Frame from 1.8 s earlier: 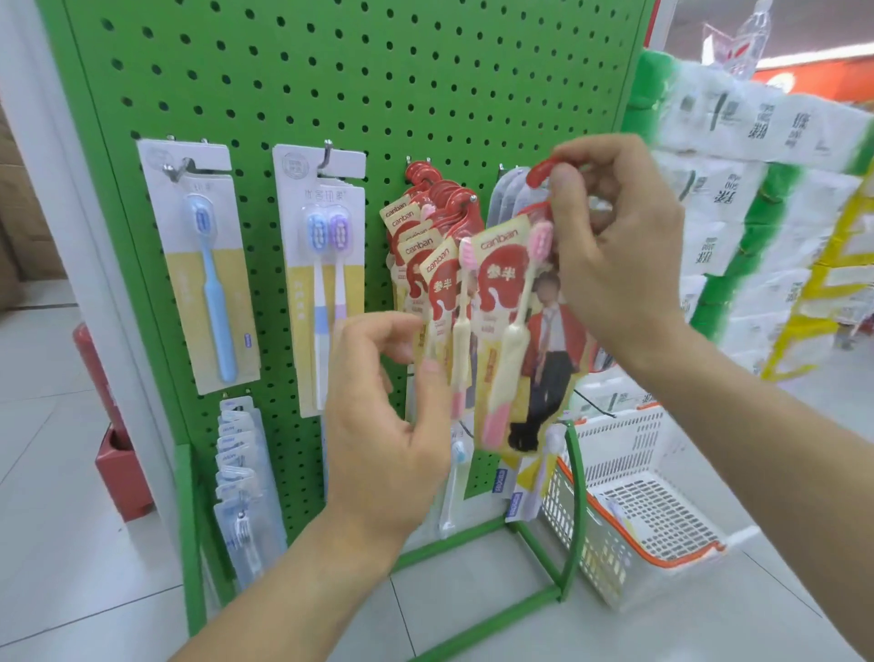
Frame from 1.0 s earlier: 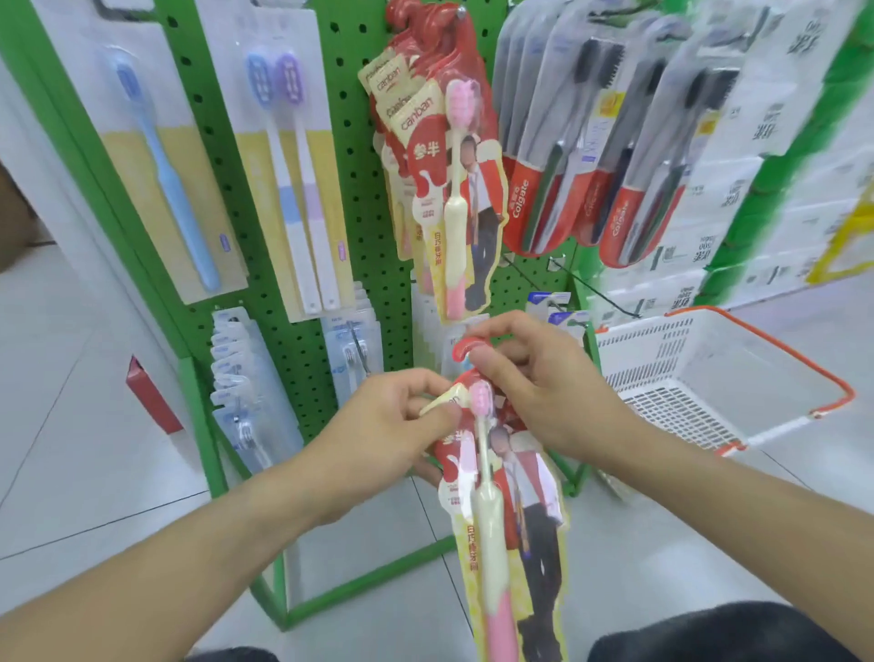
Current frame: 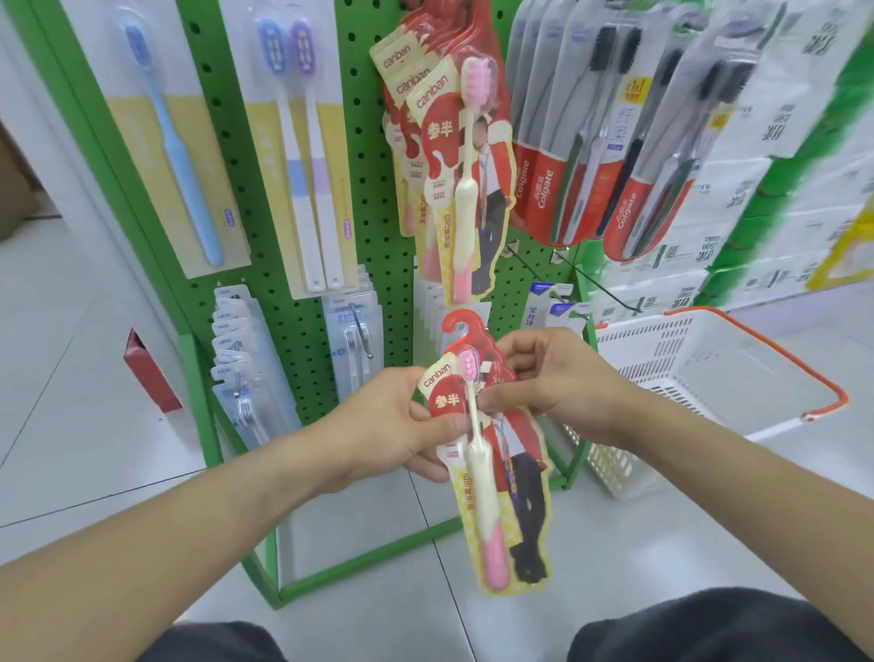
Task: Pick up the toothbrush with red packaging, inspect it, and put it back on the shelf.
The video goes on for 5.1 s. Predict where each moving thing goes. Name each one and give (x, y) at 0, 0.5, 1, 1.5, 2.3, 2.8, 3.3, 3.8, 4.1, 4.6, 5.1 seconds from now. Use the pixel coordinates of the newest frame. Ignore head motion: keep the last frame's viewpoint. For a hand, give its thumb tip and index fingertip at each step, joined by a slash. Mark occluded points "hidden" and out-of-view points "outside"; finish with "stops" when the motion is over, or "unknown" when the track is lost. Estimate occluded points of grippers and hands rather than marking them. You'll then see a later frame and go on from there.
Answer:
red Canban pink toothbrush pack: (492, 461) (485, 429) (485, 409) (489, 404) (485, 393) (497, 352) (474, 445) (472, 477) (466, 474) (472, 413) (453, 426)
left hand: (469, 421)/(466, 406) (466, 389)/(464, 420) (487, 418)/(463, 414) (481, 445)/(468, 394) (492, 480)/(465, 379) (499, 423)/(504, 363) (494, 413)/(489, 426) (484, 439)/(491, 427) (486, 417)/(480, 428) (450, 371)/(459, 369) (442, 348)/(430, 366)
right hand: (478, 409)/(483, 379) (483, 385)/(481, 360) (494, 394)/(491, 376) (502, 403)/(504, 366) (511, 373)/(505, 358) (511, 351)/(498, 354) (522, 365)/(527, 332) (512, 333)/(506, 360) (487, 414)/(500, 367) (487, 467)/(474, 416) (513, 515)/(477, 465)

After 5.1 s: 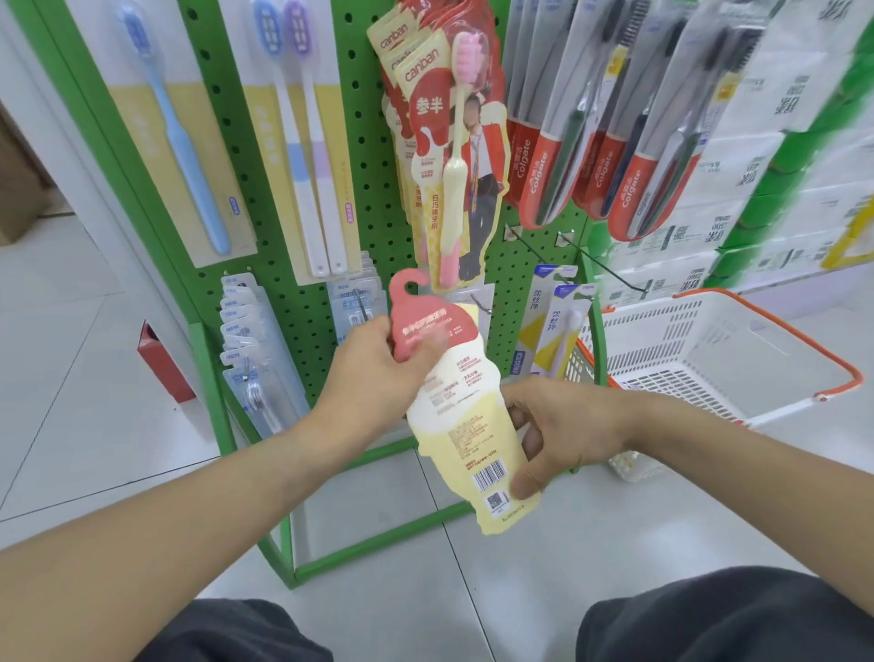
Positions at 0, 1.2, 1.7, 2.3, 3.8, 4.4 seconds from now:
red Canban pink toothbrush pack: (457, 407) (478, 395) (439, 319) (504, 237) (456, 167) (460, 162)
red Canban pink toothbrush pack: hidden hidden hidden hidden outside (404, 14)
left hand: (445, 330)/(434, 348) (465, 330)/(456, 341) (462, 286)/(465, 281) (484, 265)/(501, 193) (430, 211)/(410, 148) (426, 215)/(401, 138)
right hand: (519, 493)/(482, 444) (480, 406)/(484, 405) (463, 403)/(428, 294) (491, 283)/(544, 185) outside outside

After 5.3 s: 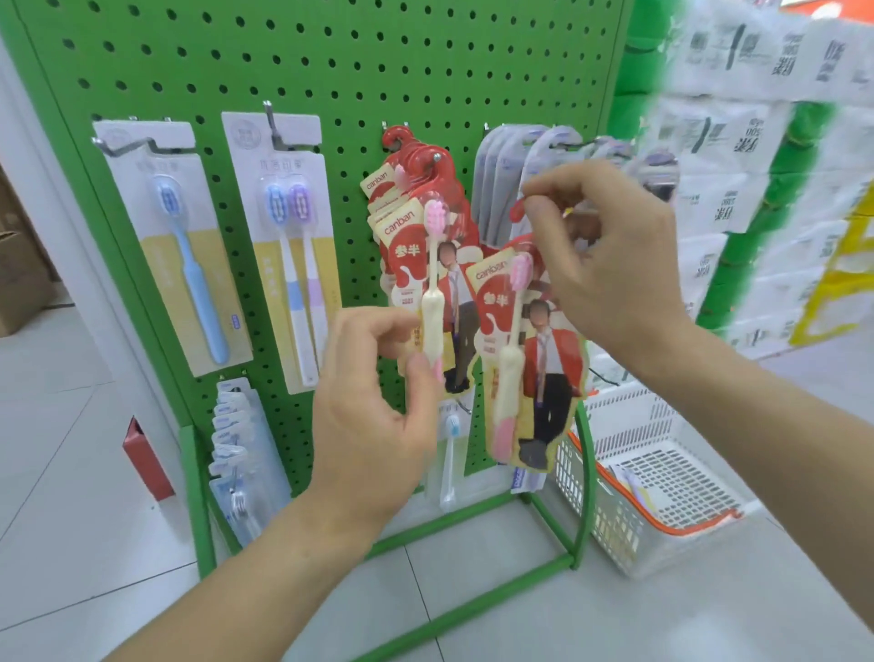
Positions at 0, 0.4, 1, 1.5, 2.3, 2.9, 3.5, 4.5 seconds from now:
red Canban pink toothbrush pack: (529, 352) (490, 544) (481, 544) (488, 545) (471, 525) (467, 538) (440, 547) (455, 573)
left hand: (414, 354)/(410, 319) (466, 426)/(480, 426) (452, 444)/(453, 450) (469, 486)/(461, 457) (445, 490)/(432, 455) (447, 596)/(442, 533) (440, 560)/(458, 546) (443, 585)/(458, 550)
right hand: (541, 197)/(531, 198) (476, 379)/(477, 375) (481, 431)/(461, 399) (481, 482)/(466, 420) (481, 562)/(468, 533) (488, 582)/(471, 548) (465, 548)/(469, 483) (492, 437)/(506, 445)

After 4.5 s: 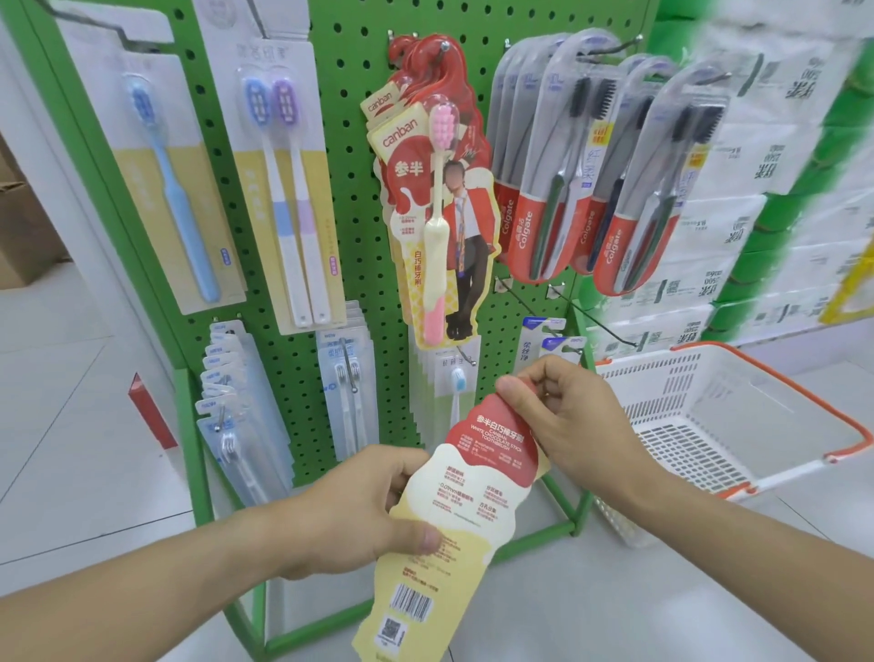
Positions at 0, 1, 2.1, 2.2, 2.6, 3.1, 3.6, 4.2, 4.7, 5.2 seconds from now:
red Canban pink toothbrush pack: (451, 525) (433, 490) (436, 334) (438, 321) (457, 207) (437, 247) (440, 231) (428, 229) (430, 210) (430, 210)
red Canban pink toothbrush pack: hidden hidden hidden hidden hidden hidden hidden hidden (380, 95) (383, 130)
left hand: (437, 536)/(454, 503) (467, 462)/(451, 459) (420, 310)/(433, 319) (422, 300)/(437, 296) (415, 271)/(411, 177) (407, 295)/(423, 251) (407, 280)/(406, 230) (395, 277)/(411, 267) (394, 284)/(403, 272) (398, 286)/(406, 278)
right hand: (496, 385)/(512, 397) (462, 599)/(436, 544) (456, 383)/(483, 283) (483, 348)/(493, 257) (498, 267)/(539, 180) (474, 279)/(496, 200) (480, 266)/(504, 187) (482, 256)/(485, 202) outside (422, 51)/(416, 37)

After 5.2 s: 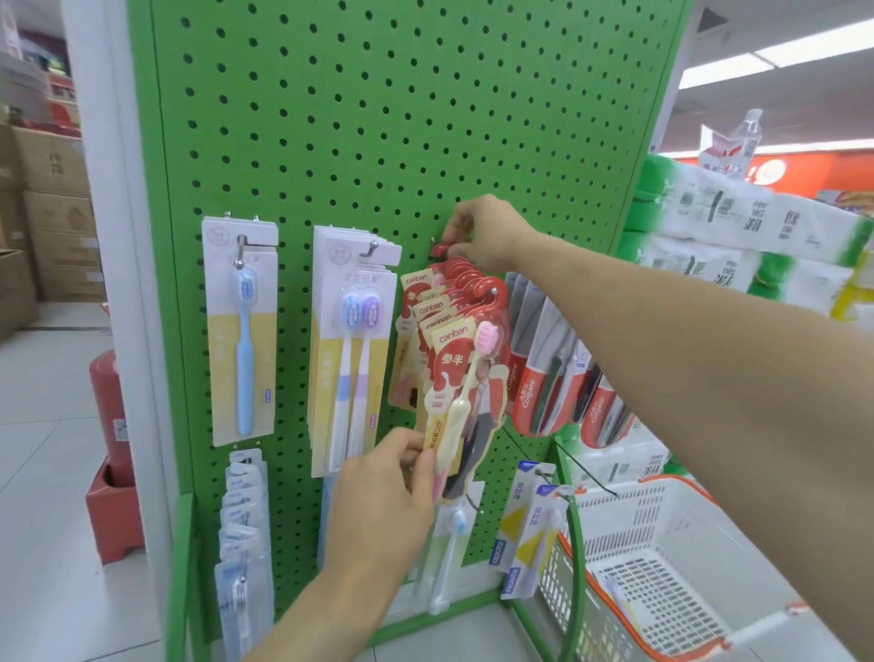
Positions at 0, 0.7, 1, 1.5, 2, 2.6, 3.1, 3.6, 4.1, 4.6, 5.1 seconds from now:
red Canban pink toothbrush pack: (421, 307) (512, 261) (567, 227) (558, 411) (508, 661) outside (470, 642) (480, 597) (481, 546) (463, 599) (471, 626)
left hand: (433, 449)/(445, 449) (442, 433)/(445, 422) (437, 420)/(438, 413) (448, 442)/(440, 429) (471, 539)/(480, 550) (454, 572)/(446, 575) (457, 554)/(460, 545) (456, 534)/(464, 518) (464, 569)/(471, 551) (459, 590)/(482, 591) (475, 564)/(487, 604)
right hand: (456, 253)/(453, 245) (553, 167)/(540, 158) (621, 95)/(607, 84) (568, 256)/(565, 254) (498, 472)/(502, 452) (480, 525)/(471, 518) (472, 595)/(466, 532) (496, 653)/(503, 616) (503, 613)/(496, 570) outside/(451, 549) (468, 636)/(482, 527)

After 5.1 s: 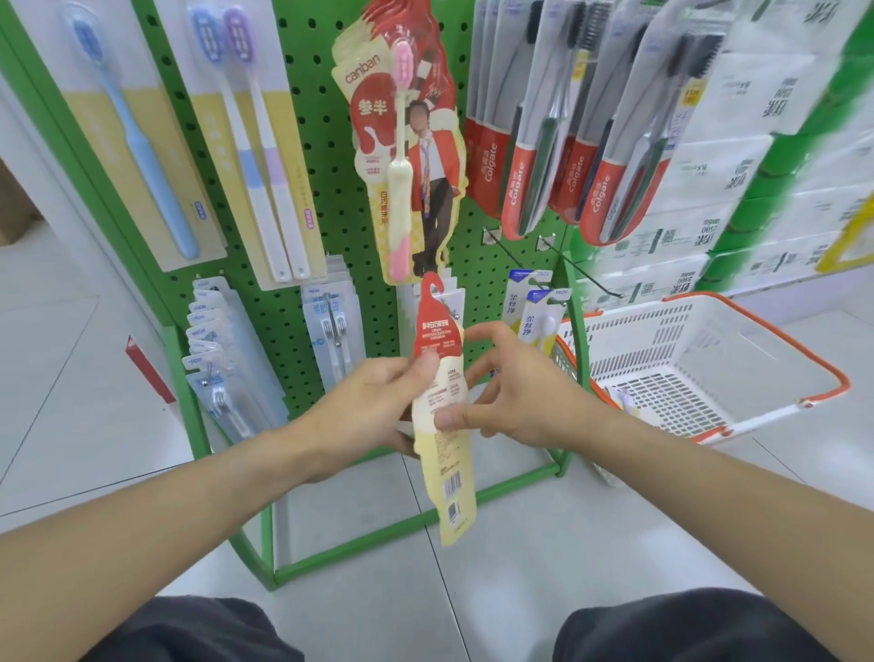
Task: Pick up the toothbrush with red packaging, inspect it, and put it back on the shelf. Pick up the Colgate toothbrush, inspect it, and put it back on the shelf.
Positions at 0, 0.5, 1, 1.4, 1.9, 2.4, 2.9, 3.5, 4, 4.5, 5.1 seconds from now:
red Canban pink toothbrush pack: (444, 416) (450, 465) (426, 452) (428, 454) (418, 443) (426, 477) (425, 464) (423, 169) (412, 162) (407, 169) (414, 167)
left hand: (437, 358)/(457, 396) (450, 417)/(458, 427) (424, 391)/(426, 383) (421, 390)/(423, 386) (394, 389)/(399, 394) (439, 418)/(434, 461) (432, 465)/(442, 475) (388, 217)/(379, 174) (380, 223)/(371, 174) (377, 224)/(375, 220) (387, 219)/(382, 217)
right hand: (434, 422)/(458, 331) (469, 318)/(481, 342) (448, 397)/(455, 353) (430, 464)/(444, 343) (428, 461)/(437, 420) (455, 537)/(432, 506) (440, 484)/(431, 431) (435, 232)/(462, 195) (427, 205)/(461, 168) (477, 190)/(502, 191) (486, 196)/(558, 160)

